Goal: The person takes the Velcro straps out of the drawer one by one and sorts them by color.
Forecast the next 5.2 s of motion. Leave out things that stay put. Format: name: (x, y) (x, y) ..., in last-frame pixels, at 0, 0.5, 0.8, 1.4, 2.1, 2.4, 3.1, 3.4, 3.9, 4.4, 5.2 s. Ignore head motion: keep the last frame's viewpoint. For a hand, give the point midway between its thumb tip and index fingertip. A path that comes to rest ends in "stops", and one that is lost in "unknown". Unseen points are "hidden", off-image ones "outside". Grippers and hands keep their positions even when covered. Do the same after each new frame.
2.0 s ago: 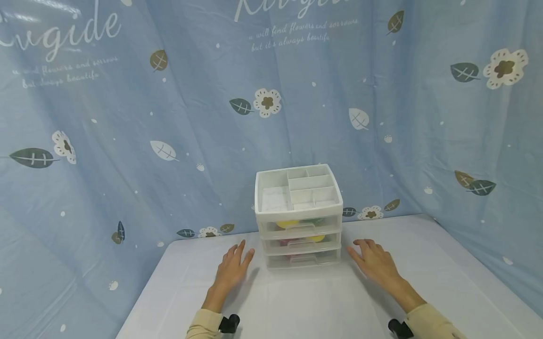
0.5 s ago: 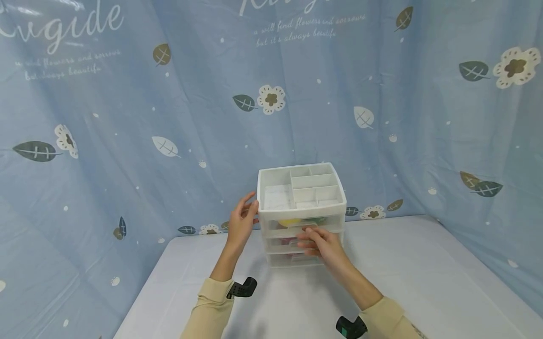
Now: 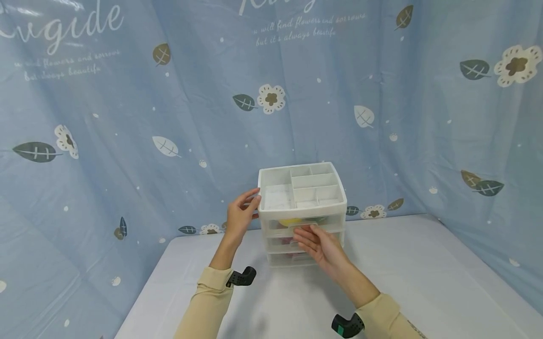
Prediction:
clear plastic top drawer: (303, 222) (303, 223) (302, 222) (303, 224) (304, 235) (305, 240) stops
right hand: (306, 227) (306, 227) (306, 227) (307, 228) (311, 244) (312, 252) (311, 255) (311, 255) (308, 257) (302, 284) (307, 264)

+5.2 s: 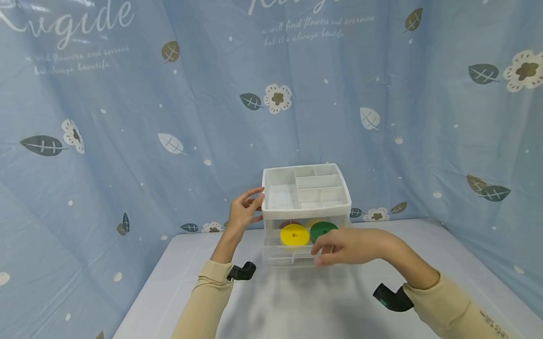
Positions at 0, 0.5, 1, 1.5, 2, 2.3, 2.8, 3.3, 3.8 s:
right hand: (312, 264) (312, 238) (311, 236) (309, 240) (310, 241) stops

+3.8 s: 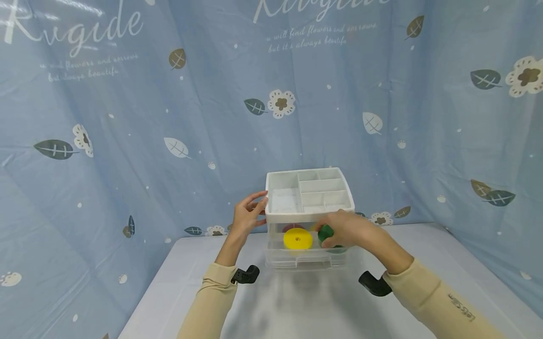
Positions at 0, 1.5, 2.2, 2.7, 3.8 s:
green Velcro strap roll: (332, 235) (374, 232) (385, 249) (378, 252) (369, 245)
right hand: (318, 244) (360, 235) (374, 250) (367, 253) (364, 248)

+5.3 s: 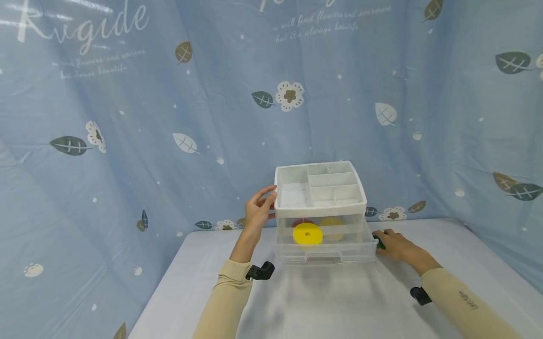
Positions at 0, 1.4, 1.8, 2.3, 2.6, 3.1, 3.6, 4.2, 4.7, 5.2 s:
right hand: (375, 246) (377, 247) (375, 246) (372, 235) (368, 230) (345, 228) (320, 235) (296, 239) (293, 241) (292, 242)

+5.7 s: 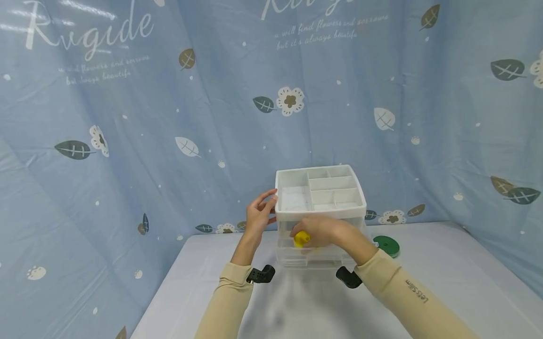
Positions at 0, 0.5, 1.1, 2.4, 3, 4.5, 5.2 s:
yellow Velcro strap roll: (305, 239) (307, 240) (313, 239) (355, 230) (391, 228) (396, 268) (395, 269)
right hand: (295, 247) (297, 248) (301, 246) (342, 239) (375, 233) (384, 272) (384, 272)

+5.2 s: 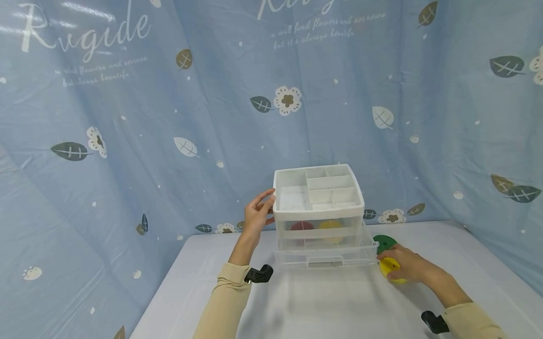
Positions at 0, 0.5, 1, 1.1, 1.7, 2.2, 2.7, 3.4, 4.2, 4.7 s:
right hand: (383, 272) (383, 272) (380, 274) (378, 277) (359, 296) (336, 290) (329, 280) (324, 270) (328, 259) (327, 259)

